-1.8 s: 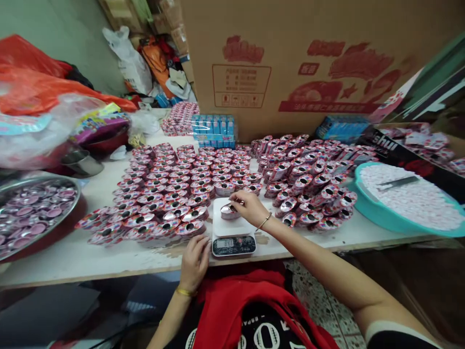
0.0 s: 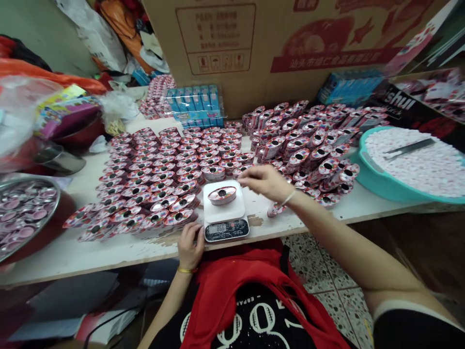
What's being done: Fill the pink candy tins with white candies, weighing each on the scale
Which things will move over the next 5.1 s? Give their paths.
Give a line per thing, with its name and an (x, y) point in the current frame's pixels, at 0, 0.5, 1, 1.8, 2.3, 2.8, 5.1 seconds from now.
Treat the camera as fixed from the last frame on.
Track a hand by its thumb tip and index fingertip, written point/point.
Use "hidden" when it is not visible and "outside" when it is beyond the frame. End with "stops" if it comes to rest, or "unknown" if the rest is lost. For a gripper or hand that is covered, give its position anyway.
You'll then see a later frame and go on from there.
pink candy tin: (222, 195) (222, 195) (222, 196) (251, 176) stops
pink candy tin: (276, 209) (276, 209) (281, 206) (286, 201) (241, 191) (219, 198) (221, 196)
handful of white candies: hidden hidden hidden (313, 220) (282, 230) hidden hidden
left hand: (203, 230)/(203, 226) (213, 214)/(213, 207) (219, 201)/(214, 190) (275, 199)/(271, 179) (235, 199)/(238, 183) (205, 210)/(204, 195) (200, 231)/(202, 226)
right hand: (238, 182)/(237, 184) (234, 178)/(231, 178) (219, 185)/(219, 188) (316, 213)/(312, 210) (285, 228)/(281, 224) (232, 198)/(229, 198) unknown

